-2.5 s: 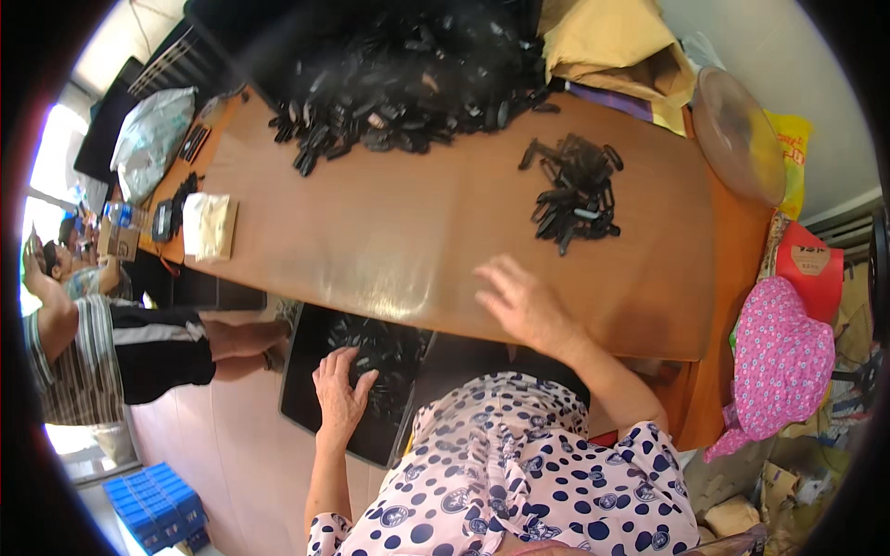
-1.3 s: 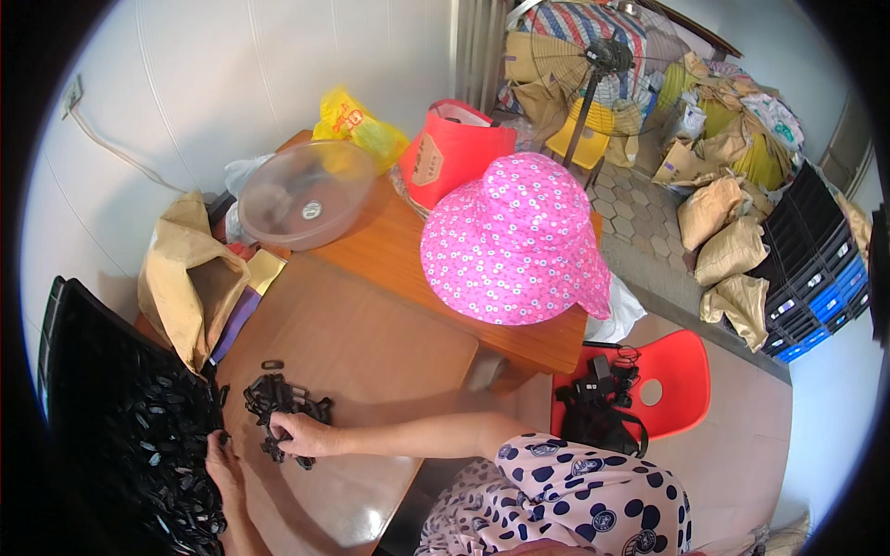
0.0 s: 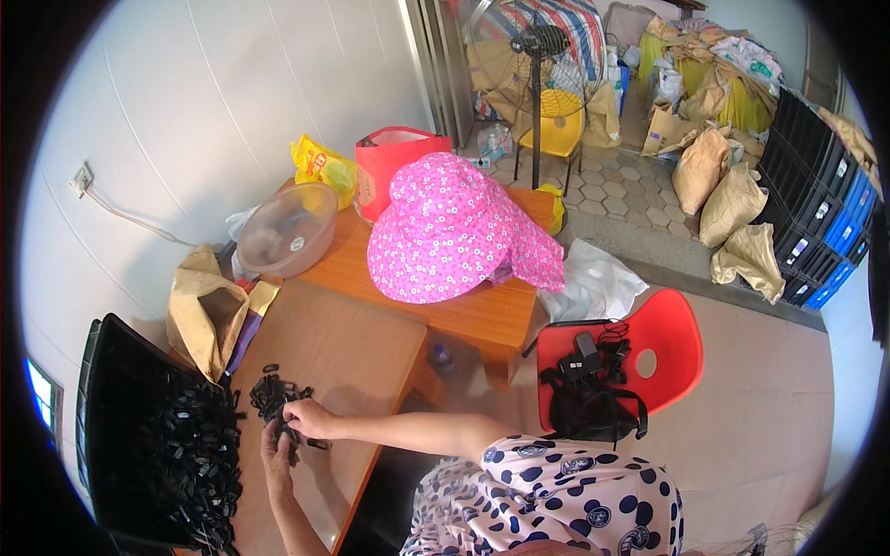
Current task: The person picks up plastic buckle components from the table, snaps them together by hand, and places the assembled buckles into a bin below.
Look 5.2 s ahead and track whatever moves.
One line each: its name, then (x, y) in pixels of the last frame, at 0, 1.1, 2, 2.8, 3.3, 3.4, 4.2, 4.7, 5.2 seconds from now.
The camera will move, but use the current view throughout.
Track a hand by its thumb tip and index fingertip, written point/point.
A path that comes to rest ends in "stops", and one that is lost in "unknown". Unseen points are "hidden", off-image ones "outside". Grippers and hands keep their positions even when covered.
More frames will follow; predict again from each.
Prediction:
black plastic buckle body: hidden (285, 476) (306, 463) (319, 480) (322, 494) (321, 496) (335, 512) (328, 502) (319, 495)
black plastic buckle loop: hidden (322, 446) (314, 447) (321, 471) (319, 486) (318, 489) (336, 504) (332, 498) (321, 494)
left hand: (285, 434)/(280, 424) (270, 449)/(279, 443) (312, 459)/(292, 442) (326, 482)/(311, 470) (328, 497)/(319, 489) (328, 500)/(319, 493) (341, 515)/(327, 508) (337, 506)/(330, 500) (311, 497)/(320, 484)
right hand: (290, 423)/(287, 418) (310, 434)/(309, 432) (314, 440)/(310, 438) (318, 466)/(316, 464) (316, 480)/(314, 480) (314, 484)/(313, 483) (332, 502)/(336, 497) (324, 495)/(330, 500) (322, 487)/(333, 505)

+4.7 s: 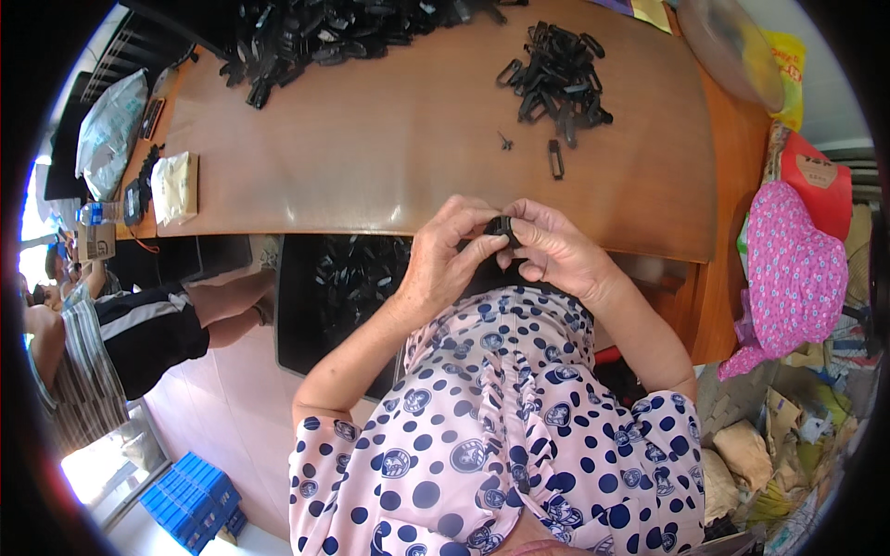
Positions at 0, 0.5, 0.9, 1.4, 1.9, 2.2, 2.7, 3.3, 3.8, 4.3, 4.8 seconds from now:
black plastic buckle body: (496, 228) (503, 211) hidden hidden hidden hidden hidden hidden hidden hidden hidden
black plastic buckle loop: (509, 232) (508, 214) hidden hidden hidden hidden hidden hidden hidden hidden hidden
black plastic buckle loop: (555, 158) (555, 158) (555, 158) (554, 156) (578, 183) (567, 198) (571, 187) (518, 186) (516, 193) (516, 213) (496, 232)
black plastic buckle body: hidden hidden hidden hidden hidden hidden (455, 68) (482, 182) (500, 192) (504, 214) (490, 230)
left hand: (501, 246)/(501, 228) (508, 213)/(517, 202) (452, 36)/(465, 24) (448, 25)/(466, 17) (436, 29)/(448, 22) (450, 26)/(469, 21) (446, 82)/(445, 70) (494, 189)/(495, 162) (508, 201)/(504, 184) (505, 222)/(505, 203) (503, 247)/(497, 224)
right hand: (514, 224)/(495, 224) (522, 213)/(490, 231) (562, 186)/(574, 175) (550, 167)/(558, 154) (568, 185)/(573, 178) (555, 202)/(562, 199) (558, 189)/(563, 182) (524, 184)/(523, 179) (521, 191)/(518, 187) (520, 209)/(525, 207) (503, 226)/(497, 230)

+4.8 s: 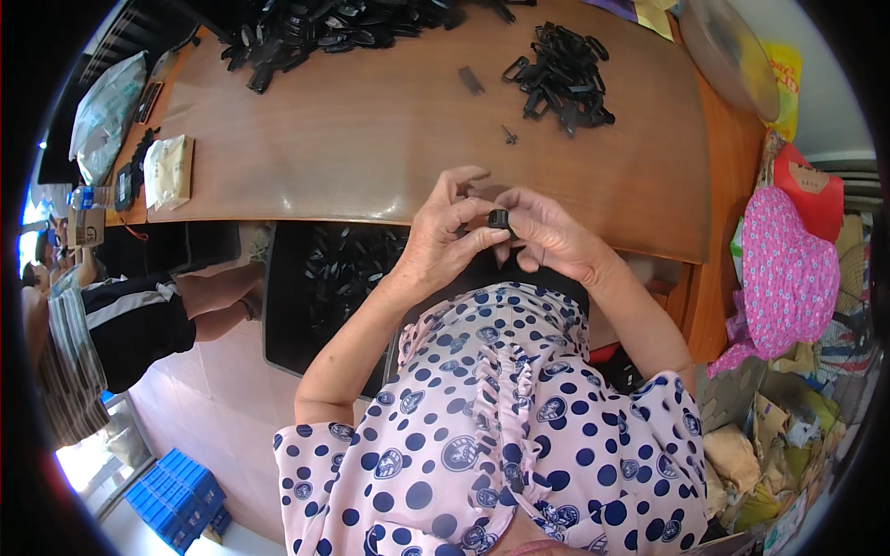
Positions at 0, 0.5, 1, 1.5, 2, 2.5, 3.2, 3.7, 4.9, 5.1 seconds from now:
black plastic buckle loop: (503, 220) (419, 258) hidden hidden hidden hidden hidden hidden hidden hidden
black plastic buckle body: (495, 218) (413, 260) hidden hidden hidden hidden hidden hidden hidden hidden
black plastic buckle body: (471, 81) (471, 81) (471, 81) (471, 81) (466, 87) (492, 149) (511, 208) (526, 165) hidden hidden
black plastic buckle loop: hidden hidden hidden hidden (513, 49) (519, 145) (522, 209) (528, 187) hidden hidden
black plastic buckle body: hidden hidden hidden hidden hidden hidden hidden hidden (476, 55) (490, 99)
black plastic buckle loop: hidden hidden hidden hidden hidden hidden hidden hidden (534, 67) (540, 106)
left hand: (508, 236)/(502, 213) (427, 267)/(439, 253) (335, 194)/(331, 178) (475, 70)/(482, 61) (454, 105)/(461, 90) (492, 163)/(492, 145) (502, 215)/(506, 193) (520, 178)/(519, 164) (472, 42)/(477, 49) (491, 96)/(493, 93)
right hand: (509, 215)/(501, 219) (436, 261)/(430, 273) (441, 193)/(434, 182) (517, 85)/(516, 66) (510, 62)/(509, 53) (535, 142)/(515, 136) (530, 208)/(532, 209) (534, 164)/(500, 184) (539, 75)/(545, 73) (550, 106)/(549, 107)

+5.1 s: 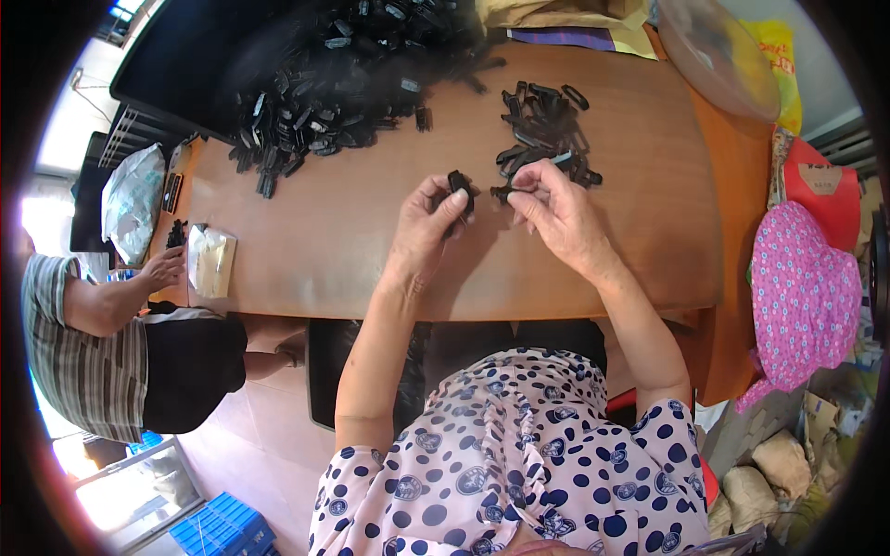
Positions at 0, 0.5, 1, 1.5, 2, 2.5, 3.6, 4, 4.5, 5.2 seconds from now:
black plastic buckle body: (460, 192) (492, 265) (494, 304) (501, 284) (473, 232) hidden hidden hidden hidden hidden
black plastic buckle loop: (505, 193) (518, 267) (509, 303) (509, 294) (479, 234) hidden hidden hidden hidden hidden
black plastic buckle body: (423, 120) (423, 120) (423, 120) (423, 120) (423, 120) (417, 109) (453, 224) (470, 250) (480, 275) (444, 316)
black plastic buckle loop: hidden hidden hidden hidden hidden hidden (530, 188) (504, 248) (506, 276) (459, 320)
left hand: (458, 190)/(463, 182) (494, 281)/(496, 257) (489, 313)/(492, 294) (506, 297)/(506, 277) (481, 239)/(499, 233) (428, 115)/(409, 104) (452, 222)/(452, 211) (478, 261)/(475, 243) (478, 283)/(474, 266) (454, 325)/(445, 308)
right hand: (514, 193)/(515, 190) (522, 275)/(519, 260) (515, 301)/(522, 294) (514, 285)/(495, 282) (485, 243)/(471, 262) (503, 178)/(515, 168) (540, 191)/(543, 182) (511, 260)/(507, 242) (504, 287)/(504, 269) (451, 316)/(441, 315)

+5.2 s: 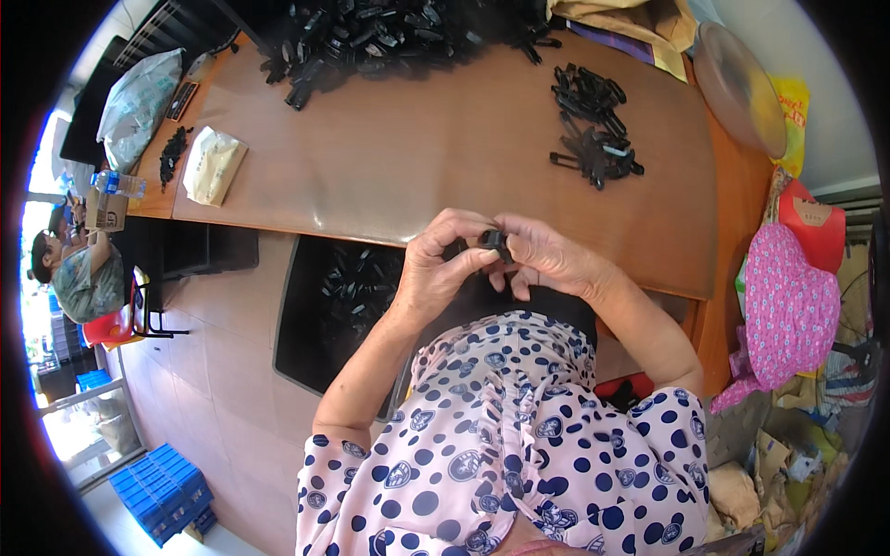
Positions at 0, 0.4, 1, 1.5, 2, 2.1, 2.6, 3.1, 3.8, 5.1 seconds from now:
black plastic buckle body: (491, 242) (454, 264) hidden hidden hidden hidden hidden hidden hidden hidden
black plastic buckle loop: (503, 250) (458, 270) hidden hidden hidden hidden hidden hidden hidden hidden
black plastic buckle loop: (565, 161) (565, 161) (565, 161) (546, 172) (567, 182) (570, 191) (535, 223) (545, 244) (528, 207) hidden
black plastic buckle body: hidden hidden hidden (527, 67) (553, 176) (554, 189) (538, 226) (557, 244) (528, 194) hidden
left hand: (495, 255)/(488, 238) (454, 278)/(456, 264) (447, 139)/(460, 122) (517, 72)/(527, 59) (553, 190)/(554, 164) (551, 204)/(553, 180) (535, 227)/(546, 212) (556, 256)/(564, 241) (538, 189)/(548, 187) (458, 70)/(458, 55)
right hand: (505, 237)/(482, 245) (460, 272)/(441, 286) (563, 180)/(555, 155) (564, 179)/(565, 168) (599, 180)/(596, 173) (602, 189)/(600, 181) (566, 233)/(562, 229) (581, 254)/(565, 261) (545, 200)/(512, 209) (611, 144)/(605, 134)

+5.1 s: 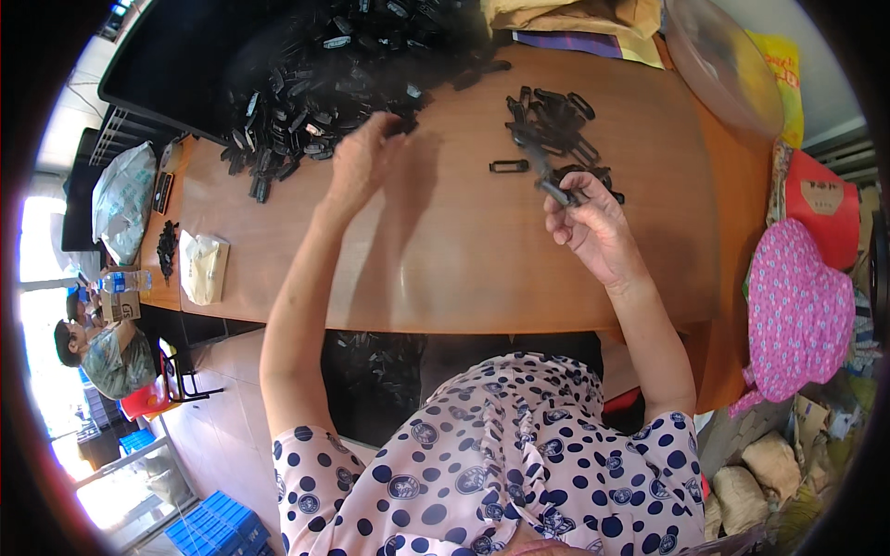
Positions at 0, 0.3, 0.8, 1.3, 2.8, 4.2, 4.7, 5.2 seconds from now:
black plastic buckle body: (399, 126) (490, 220) (523, 249) (511, 275) (496, 314) (395, 370) (386, 361) (419, 363)
black plastic buckle loop: (556, 193) (557, 214) (551, 220) (529, 231) (513, 319) (405, 368) (403, 354) (426, 354)
black plastic buckle loop: hidden hidden (542, 242) (475, 207) stops
left hand: (399, 135)/(397, 117) (492, 230)/(495, 213) (527, 259)/(526, 242) (517, 264)/(524, 264) (491, 321)/(496, 303) (399, 385)/(416, 350) (396, 370)/(393, 346) (404, 372)/(406, 371)
right hand: (572, 198)/(566, 184) (567, 222)/(562, 215) (551, 230)/(555, 222) (539, 234)/(547, 232) (519, 317)/(518, 307) (402, 377)/(388, 375) (410, 365)/(410, 350) (426, 368)/(425, 346)

